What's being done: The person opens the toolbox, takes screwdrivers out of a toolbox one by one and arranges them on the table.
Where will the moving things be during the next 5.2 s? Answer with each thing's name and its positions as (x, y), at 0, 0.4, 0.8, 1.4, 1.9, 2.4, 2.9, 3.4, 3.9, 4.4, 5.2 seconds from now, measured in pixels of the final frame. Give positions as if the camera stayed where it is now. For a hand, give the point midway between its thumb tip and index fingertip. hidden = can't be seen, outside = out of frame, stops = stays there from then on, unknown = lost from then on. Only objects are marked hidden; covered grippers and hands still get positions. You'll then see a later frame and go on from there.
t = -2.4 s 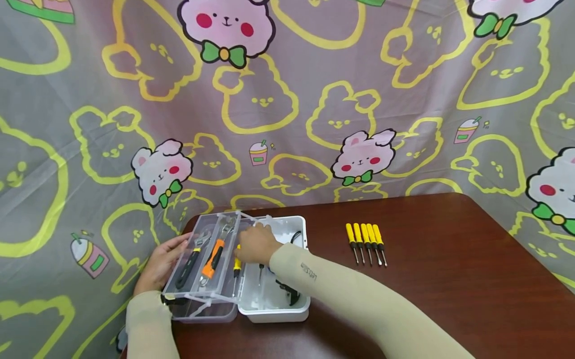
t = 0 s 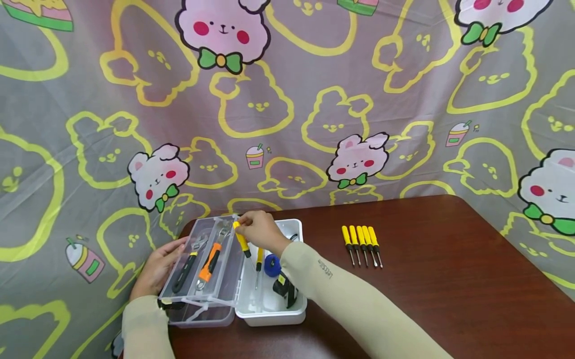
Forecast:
yellow-handled screwdriver: (245, 247) (251, 244) (262, 241) (275, 237) (287, 233) (299, 234) (315, 233) (329, 233) (345, 231) (361, 234) (378, 237)
right hand: (234, 226) (239, 224) (249, 220) (263, 217) (276, 215) (288, 214) (304, 213) (319, 213) (336, 214) (352, 215) (369, 219)

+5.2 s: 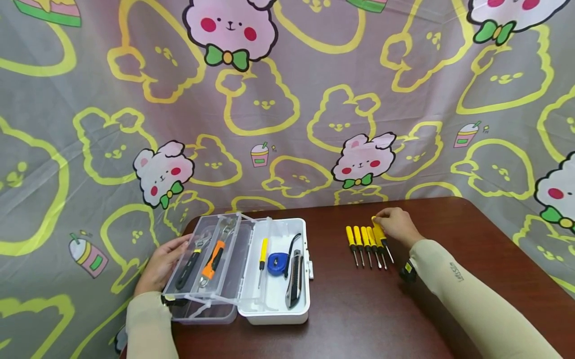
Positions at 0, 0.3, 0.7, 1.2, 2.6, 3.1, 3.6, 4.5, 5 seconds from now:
right hand: (374, 220) (378, 222) (380, 224) (381, 226) (381, 230) (381, 228) (380, 226) (336, 217) (313, 213)

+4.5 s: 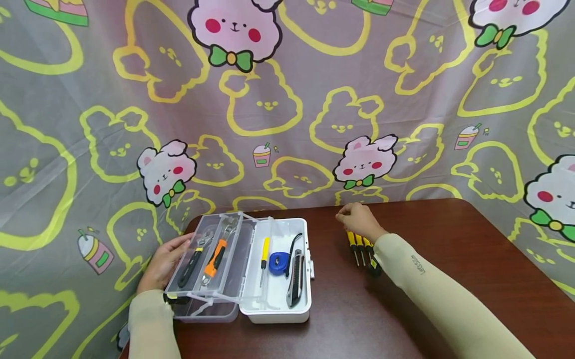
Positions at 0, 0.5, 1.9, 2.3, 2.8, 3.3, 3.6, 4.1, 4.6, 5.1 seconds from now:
right hand: (338, 218) (315, 214) (269, 225) (259, 235) (256, 245) (260, 249) (260, 251) (252, 252) stops

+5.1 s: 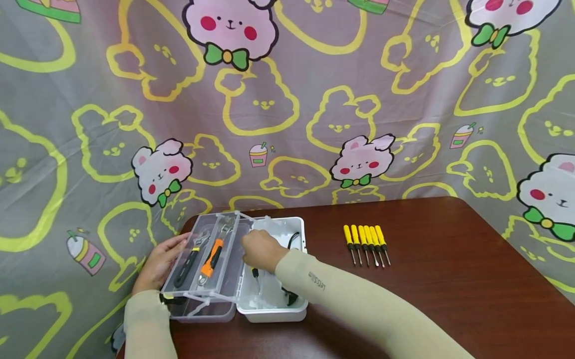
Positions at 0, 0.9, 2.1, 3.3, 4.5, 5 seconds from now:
yellow-handled screwdriver: (254, 270) (251, 267) (249, 255) (271, 247) (319, 238) (334, 237)
right hand: (247, 255) (246, 254) (238, 234) (260, 224) (310, 217) (327, 217)

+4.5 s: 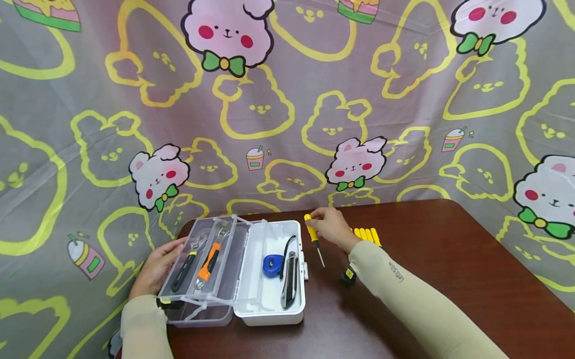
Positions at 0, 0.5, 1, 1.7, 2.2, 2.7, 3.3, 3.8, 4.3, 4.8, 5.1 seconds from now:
yellow-handled screwdriver: (315, 240) (331, 240) (344, 239) (357, 238) (365, 240) (373, 242) (379, 243) (382, 243) (385, 245) stops
right hand: (307, 220) (324, 219) (337, 219) (350, 218) (360, 220) (367, 223) (373, 224) (376, 226) (379, 228) (382, 230) (381, 232)

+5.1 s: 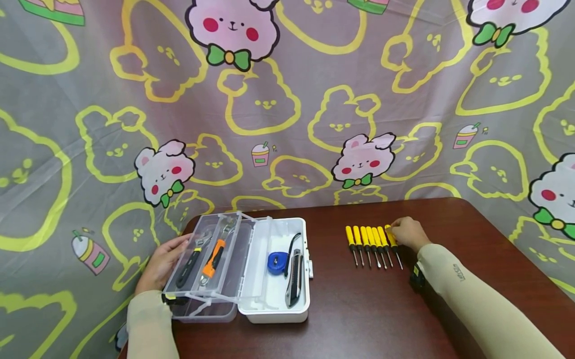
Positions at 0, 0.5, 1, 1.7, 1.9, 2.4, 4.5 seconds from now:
left hand: (188, 237) (188, 237) (188, 238) (187, 238) (187, 239) (185, 240) (180, 289)
right hand: (388, 231) (388, 232) (388, 231) (389, 232) (389, 233) (389, 230) (304, 244)

